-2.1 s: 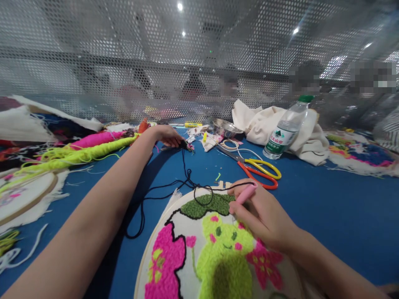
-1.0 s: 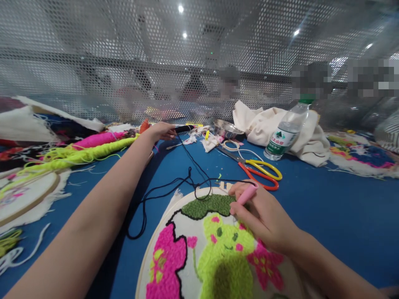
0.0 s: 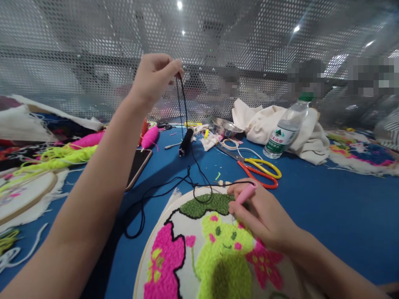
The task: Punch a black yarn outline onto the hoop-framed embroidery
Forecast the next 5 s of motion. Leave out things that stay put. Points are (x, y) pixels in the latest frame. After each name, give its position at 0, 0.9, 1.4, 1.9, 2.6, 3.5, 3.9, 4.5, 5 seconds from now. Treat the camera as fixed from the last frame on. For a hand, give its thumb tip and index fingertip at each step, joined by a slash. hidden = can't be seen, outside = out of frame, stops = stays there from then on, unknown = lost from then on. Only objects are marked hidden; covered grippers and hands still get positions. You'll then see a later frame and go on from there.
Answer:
pink punch needle: (245, 195) (245, 194) (245, 195) (244, 195) (231, 176) (245, 173) (251, 169) (230, 188) (253, 171)
embroidery hoop with green bear design: (214, 253) (214, 253) (214, 253) (214, 253) (214, 271) (210, 248) stops
black yarn spool: (186, 142) (177, 145) (179, 130) (169, 128) stops
left hand: (183, 65)/(185, 79) (187, 148)/(179, 148) (170, 131)/(171, 127) (181, 108)/(165, 106) (198, 206)/(190, 199) (188, 202)/(185, 196) (189, 202)/(185, 196) (189, 203)/(184, 197) (189, 207)/(185, 197)
right hand: (233, 203)/(240, 210) (232, 202)/(239, 210) (233, 203)/(240, 211) (233, 203)/(240, 212) (222, 186)/(229, 192) (233, 180)/(227, 183) (239, 176)/(232, 179) (220, 193)/(224, 197) (235, 180)/(232, 182)

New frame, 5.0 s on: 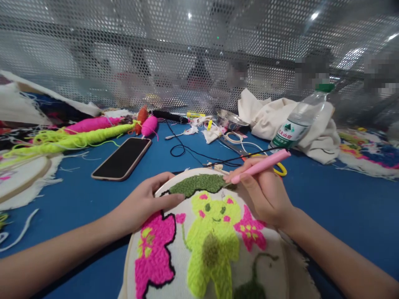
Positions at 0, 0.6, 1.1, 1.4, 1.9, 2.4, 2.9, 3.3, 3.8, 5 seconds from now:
pink punch needle: (261, 166) (247, 174) (246, 171) (247, 168) (254, 164) (262, 161) (261, 161) (253, 176) (249, 169) (266, 165)
right hand: (240, 174)/(235, 177) (229, 183)/(233, 189) (226, 181)/(229, 186) (224, 182)/(228, 186) (230, 175)/(232, 178) (235, 173)/(237, 175) (234, 175)/(236, 176) (227, 186)/(233, 190) (227, 180)/(231, 185) (240, 177)/(238, 183)

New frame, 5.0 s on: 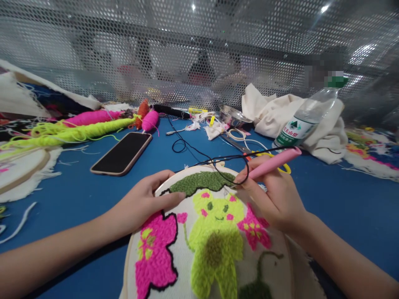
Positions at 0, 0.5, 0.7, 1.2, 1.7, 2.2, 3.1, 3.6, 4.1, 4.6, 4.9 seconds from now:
pink punch needle: (272, 164) (254, 173) (245, 176) (258, 165) (273, 162) (269, 163) (255, 167) (278, 164) (265, 177) (269, 164) (279, 161)
right hand: (243, 175)/(241, 181) (232, 181)/(240, 191) (227, 186)/(235, 192) (236, 179)/(239, 188) (244, 176)/(243, 185) (243, 176)/(245, 186) (238, 181)/(239, 188) (253, 174)/(247, 183) (242, 186)/(244, 190) (244, 178)/(244, 185) (251, 174)/(248, 184)

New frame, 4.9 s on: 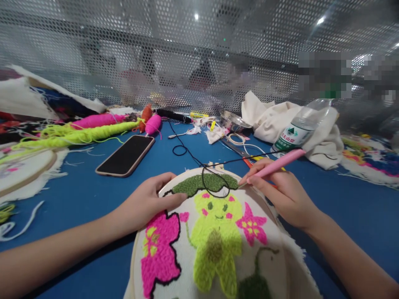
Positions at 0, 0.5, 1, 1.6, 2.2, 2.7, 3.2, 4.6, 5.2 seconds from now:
pink punch needle: (276, 165) (265, 180) (272, 167) (276, 167) (270, 161) (255, 172) (252, 175) (266, 168) (248, 171)
right hand: (250, 177)/(246, 187) (242, 188)/(243, 192) (247, 178)/(247, 185) (251, 179)/(250, 185) (246, 174)/(246, 176) (235, 184)/(241, 187) (238, 185)/(240, 188) (247, 180)/(244, 180) (237, 185)/(236, 185)

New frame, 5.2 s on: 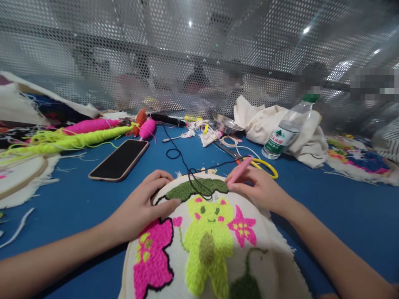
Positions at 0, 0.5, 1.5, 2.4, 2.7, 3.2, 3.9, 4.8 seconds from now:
pink punch needle: (238, 172) (231, 167) stops
left hand: (182, 198)/(177, 198) (181, 197)/(176, 181) (119, 113)/(117, 111) outside/(21, 73) (73, 26)/(99, 25) (140, 134)/(141, 131) (180, 186)/(186, 180) (152, 128)/(145, 130)

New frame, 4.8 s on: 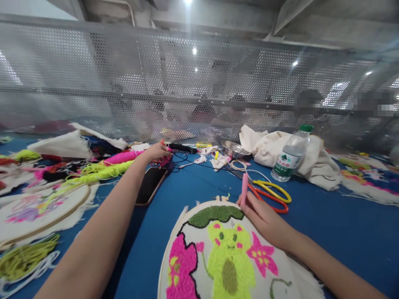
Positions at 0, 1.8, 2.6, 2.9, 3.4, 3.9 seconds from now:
pink punch needle: (244, 190) (244, 190) (244, 190) (244, 188) (252, 182) (269, 194)
embroidery hoop with green bear design: (227, 267) (227, 267) (227, 267) (227, 267) (230, 255) (226, 262)
right hand: (242, 202)/(242, 210) (240, 203)/(243, 211) (240, 202)/(243, 210) (242, 200)/(242, 208) (248, 195)/(246, 198) (250, 199)/(249, 197)

